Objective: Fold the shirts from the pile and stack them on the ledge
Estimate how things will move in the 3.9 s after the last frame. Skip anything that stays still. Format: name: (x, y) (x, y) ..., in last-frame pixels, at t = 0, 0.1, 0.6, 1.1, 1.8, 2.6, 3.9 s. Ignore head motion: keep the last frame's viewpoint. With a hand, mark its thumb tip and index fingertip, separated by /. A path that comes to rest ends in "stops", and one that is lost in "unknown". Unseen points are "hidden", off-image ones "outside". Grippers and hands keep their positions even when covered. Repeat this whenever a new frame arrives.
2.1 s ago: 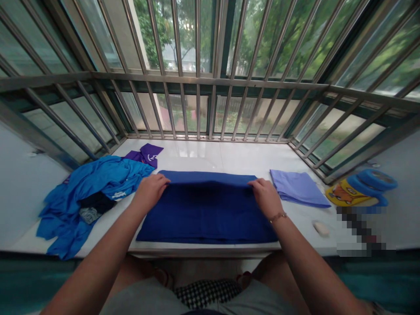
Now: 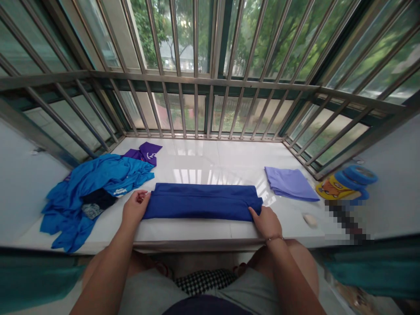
dark blue shirt: (203, 201) (203, 200) (226, 204) (204, 205) (202, 205) (240, 188) (287, 180)
left hand: (150, 193)/(147, 193) (148, 193)/(146, 194) (181, 197)/(185, 201) (181, 193)/(186, 201) (165, 204)/(167, 201) (163, 204)/(167, 204) (148, 193)/(149, 188)
right hand: (251, 205)/(258, 212) (252, 205)/(258, 213) (274, 186)/(274, 188) (174, 220)/(176, 222) (172, 246)/(170, 218) (261, 163)/(259, 164) (227, 219)/(226, 207)

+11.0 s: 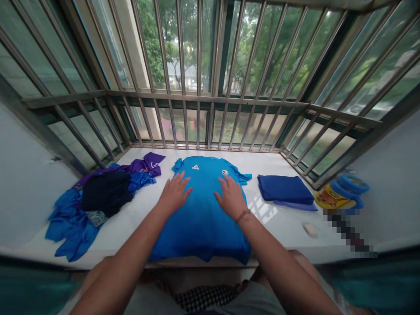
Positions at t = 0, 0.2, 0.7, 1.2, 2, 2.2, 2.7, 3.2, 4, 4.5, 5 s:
bright blue T-shirt with chest logos: (205, 208) (203, 206) (206, 207) (207, 211) (207, 215) (207, 214) (203, 217) stops
left hand: (187, 188)/(188, 178) (186, 214)/(185, 202) (189, 246)/(183, 225) (198, 228)/(191, 226) (171, 203)/(168, 199) (162, 194)/(155, 196) (148, 200)/(146, 194) (152, 194)/(149, 193) (168, 195)/(162, 187) (181, 190)/(180, 185) (190, 192)/(185, 183)
right hand: (217, 191)/(220, 177) (218, 217)/(222, 203) (223, 233)/(224, 216) (225, 257)/(227, 237) (220, 226)/(223, 213) (218, 231)/(222, 216) (211, 243)/(217, 228) (178, 196)/(180, 186) (179, 191)/(183, 182) (182, 192)/(183, 182) (239, 192)/(239, 184)

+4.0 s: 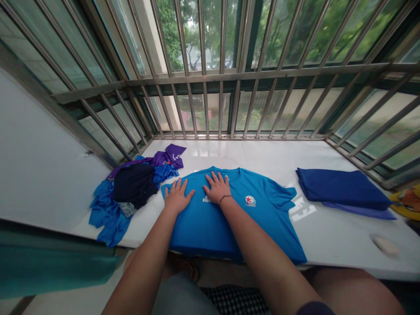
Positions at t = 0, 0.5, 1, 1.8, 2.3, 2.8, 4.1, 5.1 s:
left hand: (192, 189)/(185, 180) (205, 184)/(203, 178) (214, 186)/(208, 177) unknown
right hand: (203, 185)/(206, 175) (205, 185)/(206, 175) (272, 188)/(272, 179) (285, 198)/(289, 194) (288, 189)/(289, 193) (284, 192)/(289, 195) (287, 218)/(286, 217) (292, 225)/(285, 212)

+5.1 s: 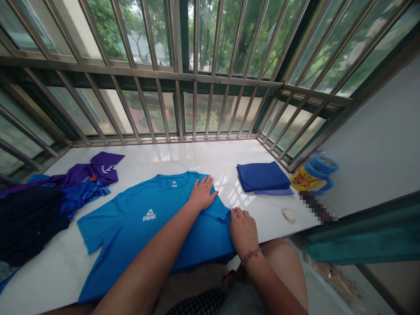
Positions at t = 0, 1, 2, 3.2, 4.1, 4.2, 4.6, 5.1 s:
left hand: (217, 192)/(214, 179) (105, 224)/(88, 235) (127, 242)/(129, 229) (104, 242)/(120, 229) (142, 197)/(137, 187) (143, 196)/(136, 187) (149, 199)/(149, 190) (152, 197)/(147, 187)
right hand: (233, 219)/(228, 208) (215, 218)/(221, 202) (139, 236)/(139, 232) (159, 208)/(161, 204) (158, 210)/(159, 207) (158, 212)/(160, 208) (193, 217)/(193, 214) (196, 209)/(198, 210)

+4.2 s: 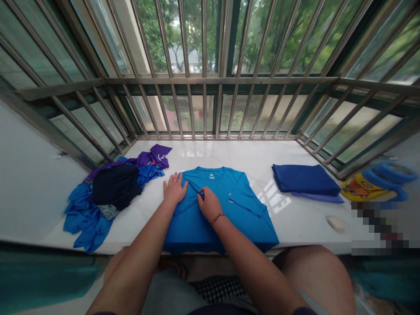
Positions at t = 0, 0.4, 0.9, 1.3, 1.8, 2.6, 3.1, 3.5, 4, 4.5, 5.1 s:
bright blue T-shirt with chest logos: (215, 208) (215, 208) (214, 208) (213, 208) (212, 208) (211, 208) (211, 208) (212, 205) (214, 212) (213, 216) (212, 216)
left hand: (187, 181)/(182, 173) (192, 184)/(191, 177) (194, 183)/(189, 175) (185, 175)/(183, 171) (182, 171)/(179, 170) (183, 176)/(180, 173) (183, 177)/(176, 177) (188, 165)/(179, 166) (175, 192)/(170, 194) (176, 199)/(172, 198) (180, 203)/(173, 200)
right hand: (200, 195)/(201, 192) (229, 205)/(229, 202) (232, 199)/(233, 200) (239, 183)/(241, 186) (245, 174)/(247, 174) (210, 182)/(212, 183) (243, 176)/(244, 175) (244, 164)/(245, 164) (257, 193)/(256, 192) (249, 209)/(250, 203) (241, 211)/(241, 204)

